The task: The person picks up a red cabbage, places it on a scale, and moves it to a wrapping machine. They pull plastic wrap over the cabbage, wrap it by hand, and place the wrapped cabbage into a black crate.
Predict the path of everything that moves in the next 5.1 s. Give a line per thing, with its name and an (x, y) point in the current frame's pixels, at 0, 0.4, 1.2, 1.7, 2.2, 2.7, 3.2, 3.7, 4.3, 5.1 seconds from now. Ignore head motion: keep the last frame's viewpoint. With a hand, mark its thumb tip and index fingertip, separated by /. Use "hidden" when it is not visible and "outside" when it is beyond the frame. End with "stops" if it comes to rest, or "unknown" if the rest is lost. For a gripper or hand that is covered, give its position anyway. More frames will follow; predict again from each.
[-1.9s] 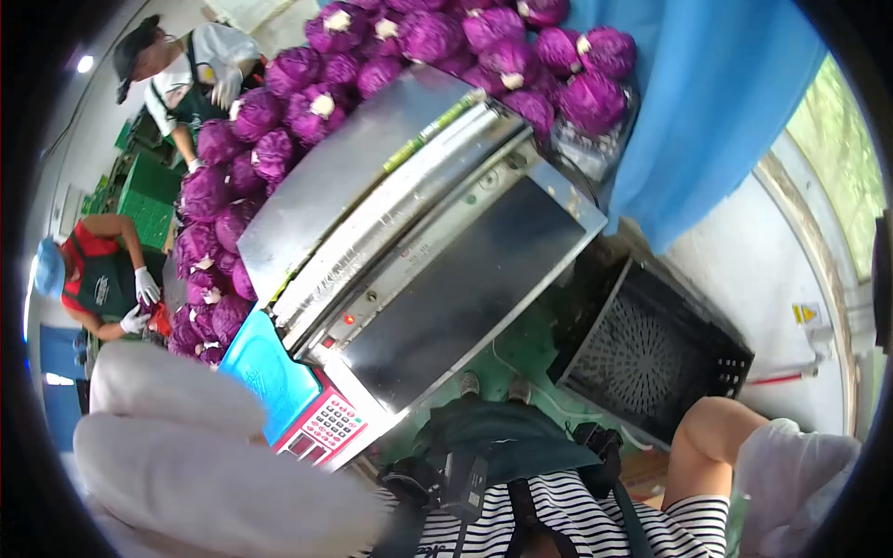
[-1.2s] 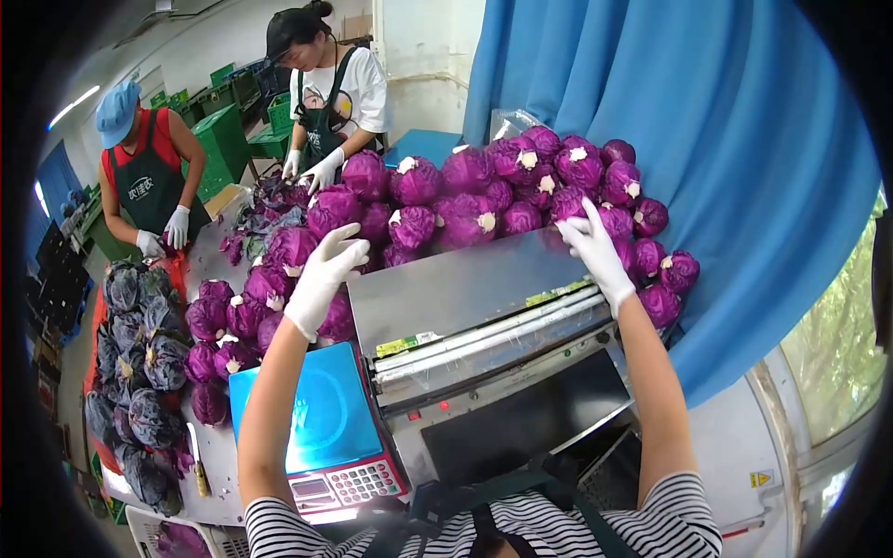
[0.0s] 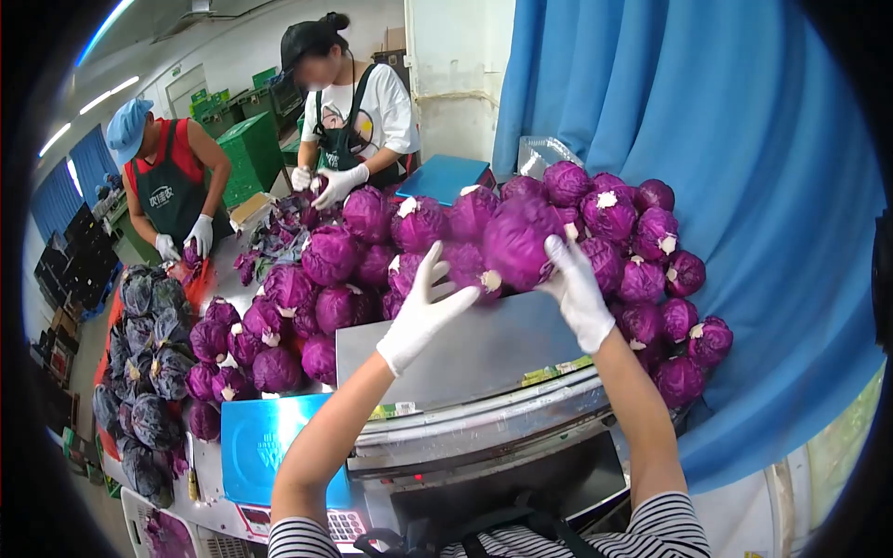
red cabbage: (523, 243) (450, 341) (468, 377) (484, 387) (475, 359) stops
clear plastic wrap sheet: hidden hidden hidden hidden hidden hidden (478, 432) (494, 451) (500, 452) (470, 294)
left hand: (471, 290)/(437, 245) (450, 354)/(422, 306) (479, 410)/(437, 335) (494, 426)/(465, 348) (483, 377)/(469, 320) (475, 378)/(457, 306) (378, 459)/(357, 457) (382, 466)/(381, 477) (397, 481)/(389, 507) (317, 286)/(340, 269)
right hand: (551, 237)/(542, 222) (469, 366)/(475, 311) (485, 422)/(476, 378) (513, 415)/(509, 401) (538, 460)/(537, 432) (496, 385)/(508, 330) (591, 400)/(616, 399) (604, 401)/(612, 419) (579, 395)/(599, 392) (664, 275)/(642, 266)

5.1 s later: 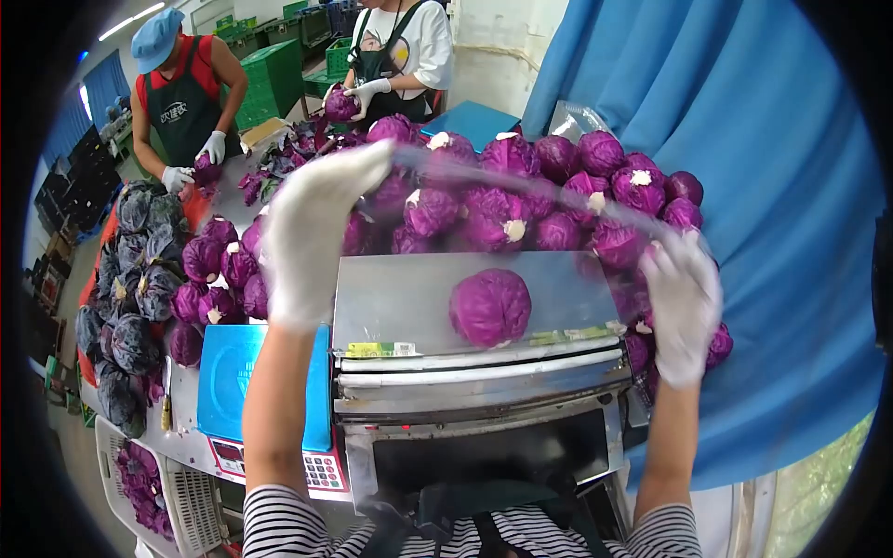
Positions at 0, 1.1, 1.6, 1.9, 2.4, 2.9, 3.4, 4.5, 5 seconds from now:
red cabbage: (490, 307) (487, 492) (494, 509) (494, 509) (494, 509) (494, 509) (497, 511) (493, 524) (487, 547)
clear plastic wrap sheet: (516, 230) (490, 463) (483, 468) (481, 485) (500, 487) (504, 494) (495, 505) (491, 504) (478, 541)
left hand: (344, 192)/(372, 180) (471, 458)/(484, 484) (386, 492)/(400, 463) (379, 498)/(374, 494) (413, 501)/(419, 471) (433, 495)/(429, 493) (367, 486)/(375, 495) (477, 460)/(454, 459) (427, 525)/(372, 499)
right hand: (702, 259)/(686, 244) (512, 458)/(493, 496) (563, 488)/(557, 461) (580, 482)/(570, 480) (590, 483)/(582, 487) (598, 481)/(585, 487) (606, 471)/(599, 481) (514, 471)/(493, 466) (469, 508)/(472, 500)

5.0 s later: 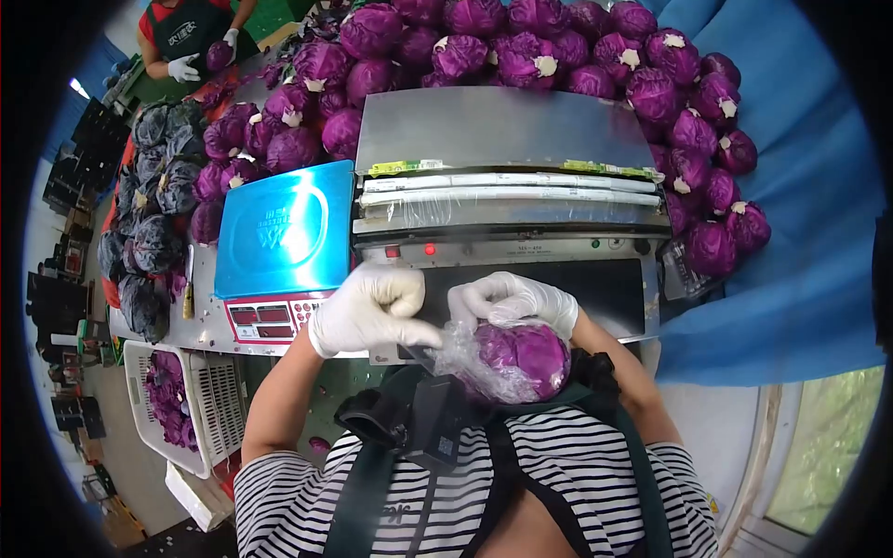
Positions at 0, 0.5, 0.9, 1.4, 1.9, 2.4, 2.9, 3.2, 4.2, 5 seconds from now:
red cabbage: (516, 363) (513, 363) (492, 353) (551, 354) (623, 416) (589, 397) (630, 385) (630, 385) hidden hidden
red cabbage: (687, 170) (687, 170) (687, 170) (687, 170) (687, 170) (687, 170) (687, 170) (683, 175) (262, 175) (226, 249)
clear plastic wrap sheet: (505, 360) (507, 362) (489, 353) (549, 351) (622, 416) (588, 397) (630, 385) (630, 385) hidden hidden
left hand: (444, 346)/(382, 308) (578, 317)/(541, 290) (541, 304)/(563, 314) (527, 307)/(545, 321) (620, 393)/(607, 379) (608, 349)/(602, 333) (666, 261)/(661, 230) (695, 169)/(675, 136) (296, 193)/(238, 153) (210, 244)/(179, 226)
right hand: (495, 321)/(500, 323) (490, 303)/(462, 298) (552, 307)/(544, 282) (555, 390)/(553, 304) (625, 438)/(615, 409) (596, 406)/(584, 392) (640, 393)/(635, 388) (722, 239)/(731, 227) (627, 202)/(624, 157) (550, 217)/(544, 179)

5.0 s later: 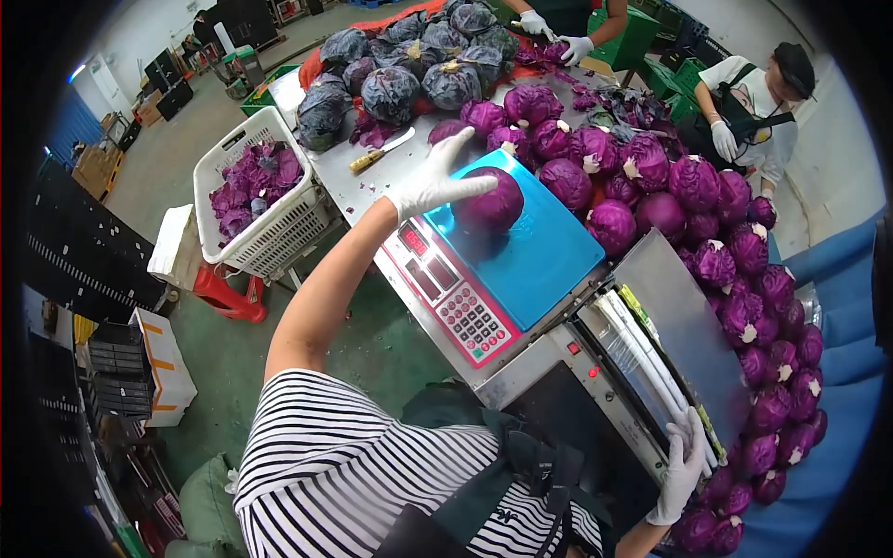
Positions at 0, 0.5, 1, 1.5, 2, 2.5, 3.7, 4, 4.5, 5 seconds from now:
red cabbage: (488, 201) (486, 169) (509, 170) (527, 158) (703, 324) (723, 348) (719, 360) (719, 360) (719, 358) (722, 410)
clear plastic wrap sheet: hidden hidden hidden hidden hidden hidden (664, 404) (670, 435) (706, 355) (710, 408)
left hand: (493, 189)/(467, 131) (492, 149)/(464, 102) (522, 202)/(509, 143) (535, 162)/(514, 126) (693, 359)/(708, 275) (689, 377)/(727, 308) (636, 352)/(620, 348) (610, 383)/(585, 377) (708, 325)/(716, 316) (716, 402)/(709, 379)
right hand: (676, 436)/(692, 410) (672, 436)/(687, 410) (669, 441)/(683, 415) (670, 430)/(685, 404) (715, 368)/(729, 328) (725, 351)/(741, 334) (694, 447)/(689, 460) (698, 499)/(687, 522) (721, 385)/(730, 356) (714, 435)/(720, 405)

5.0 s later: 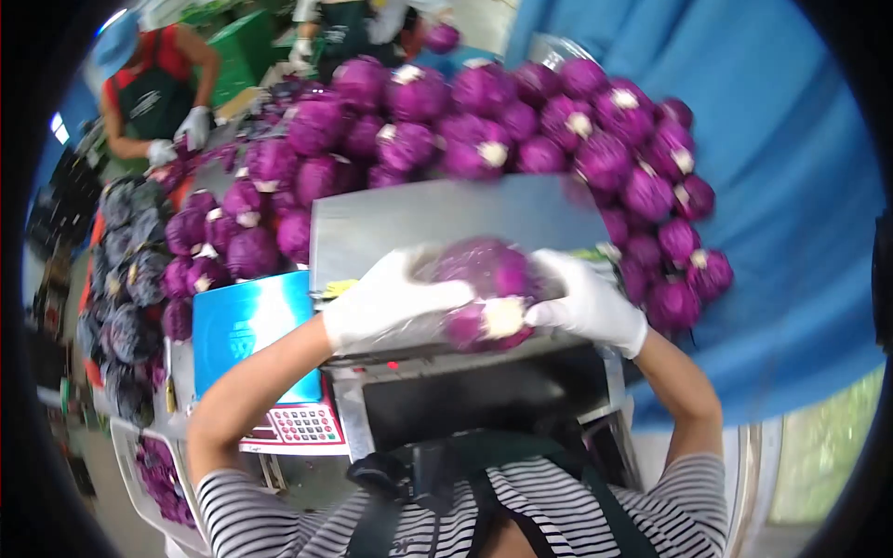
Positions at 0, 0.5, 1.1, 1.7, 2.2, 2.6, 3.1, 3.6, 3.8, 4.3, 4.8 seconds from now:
red cabbage: (487, 293) (481, 428) (492, 418) (447, 422) (478, 450) (466, 481) (424, 468) (294, 421) (220, 351) (210, 346) (215, 341)
clear plastic wrap sheet: (484, 296) (482, 408) (490, 411) (454, 420) (477, 443) (459, 473) (424, 465) (294, 421) (221, 351) (210, 346) (215, 341)
left hand: (468, 300)/(461, 267) (393, 440)/(403, 409) (403, 454)/(400, 446) (372, 393)/(365, 415) (453, 410)/(429, 420) (462, 400)/(423, 411) (433, 433)/(470, 442) (254, 407)/(272, 375) (208, 342)/(203, 324) (150, 334)/(138, 310) (230, 349)/(210, 309)
right hand: (515, 317)/(505, 268) (532, 411)/(524, 414) (571, 423)/(568, 419) (537, 380)/(548, 390) (468, 396)/(448, 407) (443, 426)/(415, 433) (451, 432)/(438, 416) (455, 408)/(439, 390) (450, 403)/(439, 388) (461, 394)/(453, 382) (459, 402)/(449, 390)

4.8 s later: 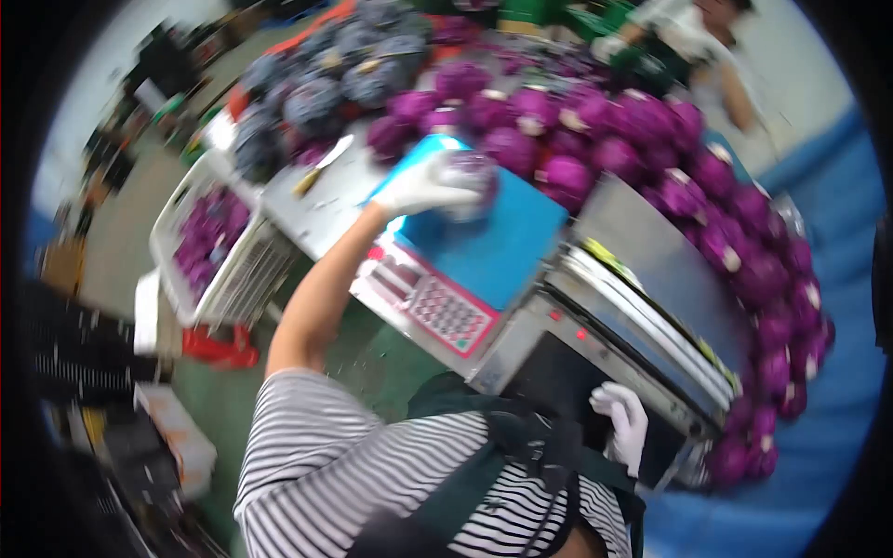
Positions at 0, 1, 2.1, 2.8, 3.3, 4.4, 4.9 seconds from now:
red cabbage: (465, 186) (553, 549) (556, 545) hidden hidden hidden hidden
red cabbage: (762, 276) (762, 276) (732, 289) (480, 203) (477, 201) (698, 286) (698, 286)
clear plastic wrap sheet: (465, 186) (553, 549) (556, 545) hidden hidden hidden hidden
left hand: (473, 205)/(469, 158) (724, 416)/(771, 406) (747, 333)/(771, 269) (489, 233)/(476, 154) (466, 198)/(457, 108) (667, 295)/(680, 246) (611, 304)/(597, 304)
right hand: (613, 402)/(606, 388) outside/(558, 549) (585, 546)/(586, 543) (728, 464)/(734, 453) (728, 436)/(734, 425) (713, 399)/(721, 412) (721, 389)/(712, 405)

